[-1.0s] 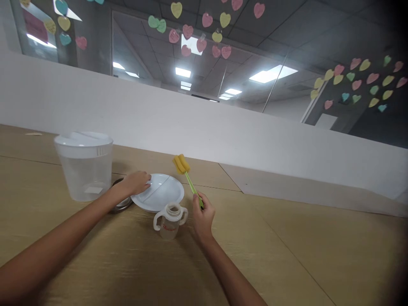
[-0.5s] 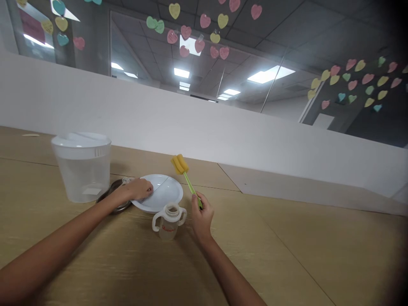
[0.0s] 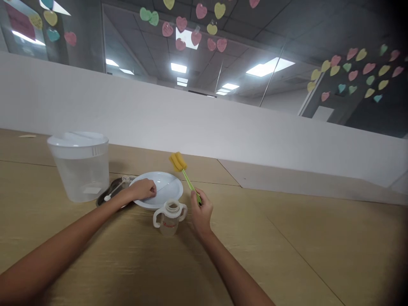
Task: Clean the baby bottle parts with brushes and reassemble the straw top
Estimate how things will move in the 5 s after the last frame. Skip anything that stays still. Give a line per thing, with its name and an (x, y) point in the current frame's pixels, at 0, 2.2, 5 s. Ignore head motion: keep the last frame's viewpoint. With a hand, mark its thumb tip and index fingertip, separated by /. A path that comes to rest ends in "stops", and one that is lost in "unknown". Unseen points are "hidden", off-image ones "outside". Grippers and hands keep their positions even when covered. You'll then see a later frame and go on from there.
yellow sponge brush with green handle: (186, 177) (190, 199) (190, 199)
thin wire straw brush: (163, 185) (163, 188) (176, 165)
left hand: (154, 194)/(154, 196) (129, 188)/(128, 191) unknown
right hand: (194, 191)/(189, 191) (182, 179)/(178, 177) (178, 166)/(171, 167)

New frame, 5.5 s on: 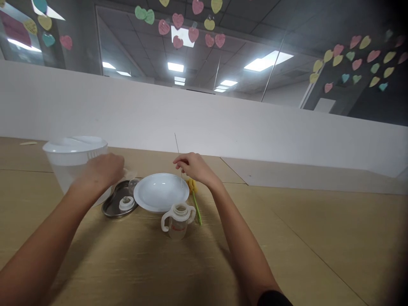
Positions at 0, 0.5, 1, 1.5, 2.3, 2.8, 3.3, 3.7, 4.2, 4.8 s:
thin wire straw brush: (179, 158) (178, 159) (179, 154) (190, 140) (193, 139) (192, 141) (197, 138) (192, 142) (192, 151) (194, 159)
clear weighted straw with round top: hidden (164, 161) (165, 162) (167, 164) (167, 165) (165, 165) (164, 165) (165, 166) (167, 168) (168, 173)
right hand: (181, 163)/(173, 165) (175, 160)/(168, 160) (177, 158)/(168, 158) (184, 146)/(175, 144) (185, 147)/(176, 144) (183, 149)/(172, 148) (185, 147)/(176, 145) (183, 150)/(173, 147) (182, 147)/(175, 134) (188, 145)/(185, 156)

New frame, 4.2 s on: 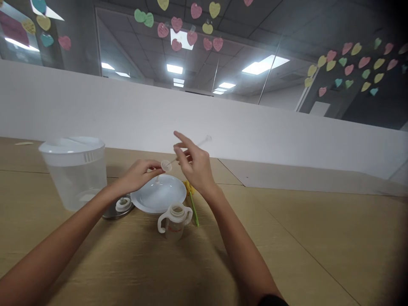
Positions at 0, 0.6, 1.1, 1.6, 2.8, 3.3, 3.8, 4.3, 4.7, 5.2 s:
thin wire straw brush: (188, 152) (190, 160) (190, 163) (181, 166) hidden hidden (181, 154) (190, 152) (193, 150) (180, 156)
right hand: (178, 148)/(171, 136) (184, 146)/(182, 157) (203, 139)/(200, 161) (188, 144)/(191, 164) (162, 163)/(165, 176) (170, 152)/(166, 161) (200, 135)/(190, 148) (213, 131)/(201, 146) (217, 130)/(204, 147) (191, 140)/(186, 154)

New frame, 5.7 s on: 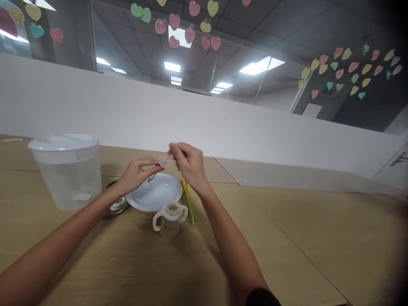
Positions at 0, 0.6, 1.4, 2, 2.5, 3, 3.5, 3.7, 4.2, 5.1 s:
thin wire straw brush: (168, 157) (203, 148) (170, 180) (166, 189) hidden hidden hidden hidden hidden (158, 192)
clear weighted straw with round top: (161, 165) (165, 177) (164, 190) (160, 169) (172, 174) (173, 186) (173, 185) (177, 179) (173, 189) (172, 207)
left hand: (164, 167)/(166, 167) (164, 176)/(164, 176) (164, 193)/(163, 197) (162, 169)/(163, 173) (169, 174)/(171, 179) (169, 221)/(176, 204) (172, 216)/(174, 213) (174, 206)/(173, 208) (173, 205)/(172, 204) (126, 192)/(132, 186)
right hand: (171, 144)/(169, 156) (225, 125)/(214, 139) (181, 173)/(181, 178) (179, 175)/(183, 179) (160, 164)/(169, 170) (163, 185)/(177, 190) (163, 183)/(176, 183) (166, 175)/(177, 176) (166, 193)/(176, 189) (168, 215)/(177, 205)

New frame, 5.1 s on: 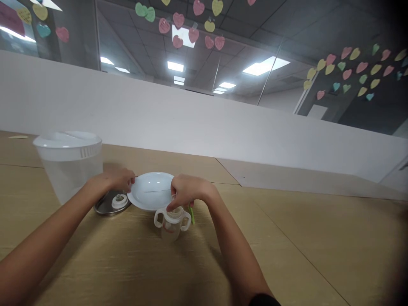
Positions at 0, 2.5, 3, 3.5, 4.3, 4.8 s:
white screw collar ring: (119, 201) (119, 201) (119, 201) (124, 191) (134, 171) (166, 164)
clear silicone nipple: hidden hidden hidden hidden (130, 164) (146, 165)
left hand: (128, 191)/(134, 185) (127, 187)/(123, 186) (129, 188)/(122, 190) unknown
right hand: (169, 215)/(178, 205) (170, 208)/(163, 188) (170, 208)/(163, 188) (170, 207)/(164, 188) (157, 191)/(160, 166) (161, 168)/(168, 161)

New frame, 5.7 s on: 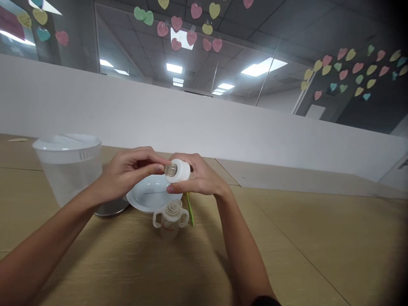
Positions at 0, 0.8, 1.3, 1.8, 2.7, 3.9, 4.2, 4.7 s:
white screw collar ring: (179, 171) (174, 172) (183, 167) (173, 198) (176, 209) stops
clear silicone nipple: (170, 170) (169, 166) (175, 163) (170, 189) (176, 199) stops
left hand: (162, 165)/(169, 166) (164, 167)/(172, 162) (163, 176)/(153, 131) (167, 217)/(175, 202) (173, 225)/(173, 208) (170, 223)/(167, 209) stops
right hand: (165, 190)/(172, 176) (163, 178)/(161, 159) (171, 169)/(173, 167) (165, 199)/(164, 195) (178, 203)/(175, 200) (181, 201)/(174, 198) (179, 201)/(176, 198) (184, 197)/(175, 202)

